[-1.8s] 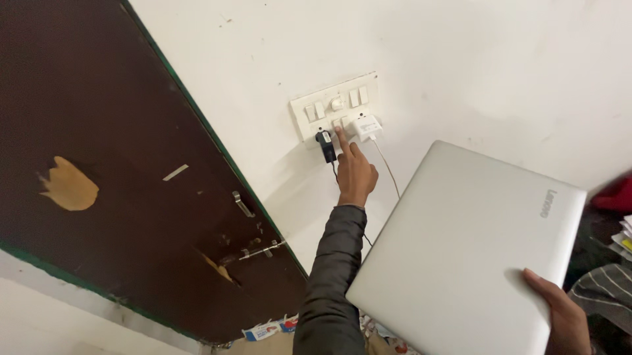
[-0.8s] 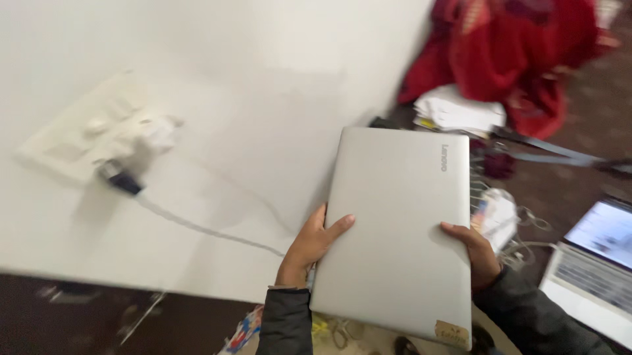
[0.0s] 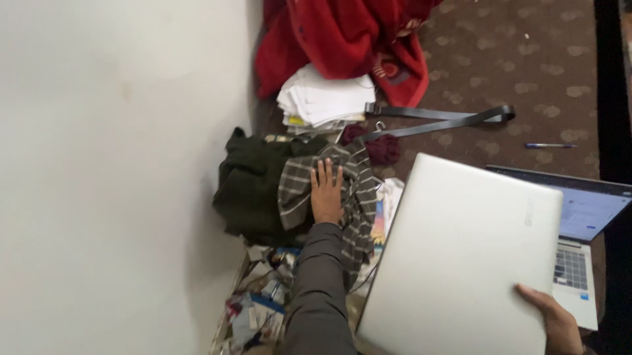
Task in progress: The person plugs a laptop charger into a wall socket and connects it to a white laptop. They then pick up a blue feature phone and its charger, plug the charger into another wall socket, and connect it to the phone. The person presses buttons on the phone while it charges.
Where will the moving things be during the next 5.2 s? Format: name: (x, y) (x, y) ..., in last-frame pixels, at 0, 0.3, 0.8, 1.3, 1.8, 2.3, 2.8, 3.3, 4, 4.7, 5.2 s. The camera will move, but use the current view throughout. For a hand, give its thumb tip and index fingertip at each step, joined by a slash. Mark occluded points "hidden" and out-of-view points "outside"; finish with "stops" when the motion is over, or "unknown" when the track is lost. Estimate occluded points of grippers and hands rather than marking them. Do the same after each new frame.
silver-white Lenovo laptop: (464, 261) (478, 249) (515, 234) (542, 242) (549, 245) (553, 257) (505, 251) (448, 212) (356, 287) (354, 271) (369, 281)
black laptop charger cable: (365, 279) (365, 279) (365, 279) (365, 279) (365, 279) (397, 220) (325, 271) outside outside outside outside
grey striped cloth: (331, 192) (334, 185) outside (340, 120) stops
small blue and white packet: hidden hidden (385, 165) (379, 180) (446, 74) (486, 71) stops
left hand: (343, 207)/(340, 168) (350, 194)/(350, 194) (367, 14)/outside (368, 190)/(368, 191) (398, 222)/(395, 222) (395, 225)/(394, 224) (333, 311)/(330, 264) outside outside outside outside
right hand: (527, 296)/(518, 288) (535, 290)/(527, 279) (580, 268)/(568, 268) (611, 295)/(611, 281) (627, 287)/(614, 287) (628, 298)/(620, 293) (572, 277)/(562, 262) (530, 242)/(497, 219) (435, 316)/(402, 263) (427, 313)/(394, 258) (436, 334)/(401, 271)

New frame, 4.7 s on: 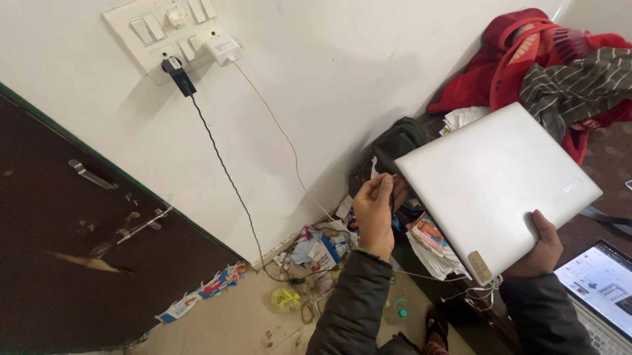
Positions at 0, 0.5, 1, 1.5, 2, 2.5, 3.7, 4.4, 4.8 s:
silver-white Lenovo laptop: (499, 185) (510, 188) (512, 197) (522, 197) (509, 221) (482, 244) (467, 221) stops
black laptop charger cable: (267, 271) (292, 239) (305, 240) (313, 260) (339, 219) (397, 183) (276, 195) stops
left hand: (386, 180)/(389, 177) (390, 182)/(394, 181) (394, 186)/(398, 186) (397, 193)/(401, 194) (401, 193)/(414, 194) (417, 230)/(411, 226) (444, 242)/(438, 226) (307, 180)/(295, 162) (243, 119)/(234, 106)
right hand: (538, 214)/(521, 199) (541, 220)/(525, 202) (544, 227)/(534, 215) (550, 232)/(538, 211) (545, 248)/(532, 237) (497, 265)/(489, 263) (473, 244)/(477, 252) (413, 208)/(413, 189) (358, 191)/(353, 171)

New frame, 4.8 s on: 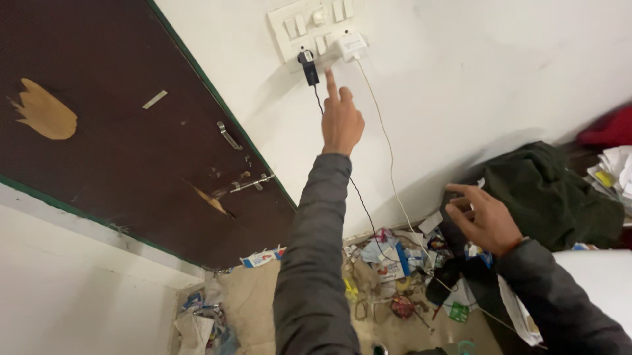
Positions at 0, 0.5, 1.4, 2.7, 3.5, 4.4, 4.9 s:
left hand: (351, 110)/(347, 97) (351, 95)/(338, 77) (506, 325)/(489, 325) outside unknown
right hand: (450, 208)/(450, 185) (454, 209)/(454, 187) outside outside unknown

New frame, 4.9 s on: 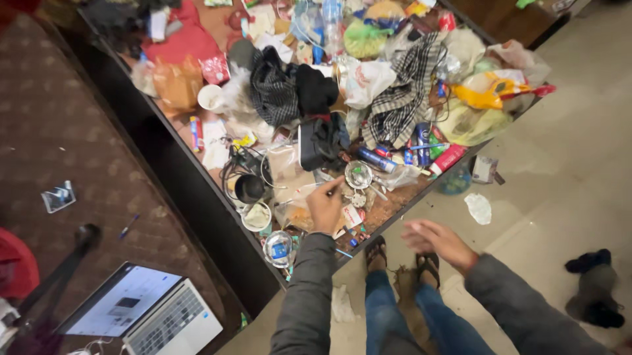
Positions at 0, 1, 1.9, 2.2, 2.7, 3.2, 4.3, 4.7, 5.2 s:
black phone charger with cord: (331, 191) (131, 223) (415, 195) (485, 256) (597, 314) (573, 295) (449, 235) (467, 269) (474, 271)
left hand: (341, 185)/(340, 176) (189, 198)/(179, 170) outside outside/(159, 354) outside/(473, 328) (504, 340)/(495, 312) (385, 212)/(388, 207) (345, 176)/(340, 179) (346, 168)/(340, 175)
right hand: (417, 225)/(406, 226) (330, 108)/(315, 128) (396, 150)/(396, 153) (476, 195)/(458, 188) (626, 321)/(568, 274) (556, 297)/(532, 276) (437, 241)/(435, 231) (450, 268)/(453, 263) (460, 265)/(459, 266)

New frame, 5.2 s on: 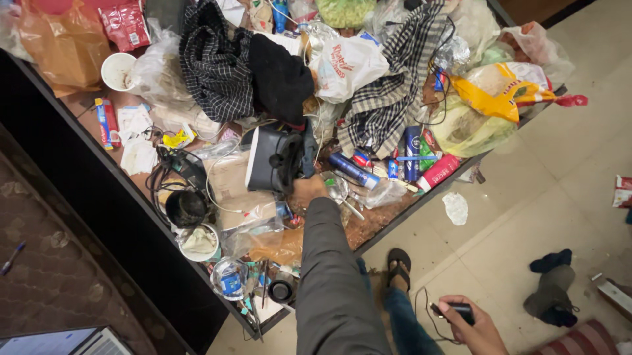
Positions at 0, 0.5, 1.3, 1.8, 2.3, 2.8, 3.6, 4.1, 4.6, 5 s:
black phone charger with cord: (458, 314) (493, 330) outside outside outside outside outside outside hidden hidden
blue feature phone: (284, 208) (334, 238) outside outside outside outside outside outside outside hidden
left hand: (315, 173)/(307, 181) (336, 251)/(319, 236) outside outside outside outside outside outside unknown
right hand: (443, 306)/(441, 303) (475, 318)/(475, 325) outside outside outside outside outside outside unknown

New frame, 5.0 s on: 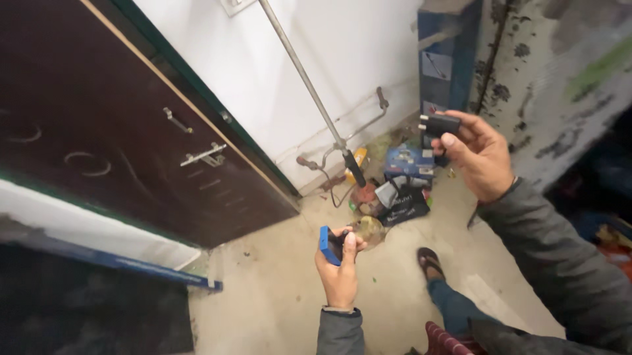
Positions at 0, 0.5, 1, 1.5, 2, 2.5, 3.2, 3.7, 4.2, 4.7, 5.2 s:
black phone charger with cord: (442, 125) outside outside outside outside outside outside outside outside stops
blue feature phone: (332, 246) (302, 146) (275, 69) (255, 90) (309, 68) (299, 73) (299, 67) (298, 69) (305, 69) (294, 60) (293, 57)
left hand: (349, 236)/(349, 230) (316, 133)/(314, 134) (289, 59)/(287, 61) (267, 75)/(262, 76) (320, 54)/(320, 60) (309, 59)/(308, 65) (309, 53)/(309, 59) (309, 55)/(307, 61) (315, 58)/(313, 66) (288, 54)/(295, 56) (281, 56)/(293, 51)
right hand: (448, 137)/(445, 115) (350, 3)/outside outside outside outside outside outside outside (330, 68)/(320, 70) (330, 62)/(326, 72) (324, 71)/(321, 77)

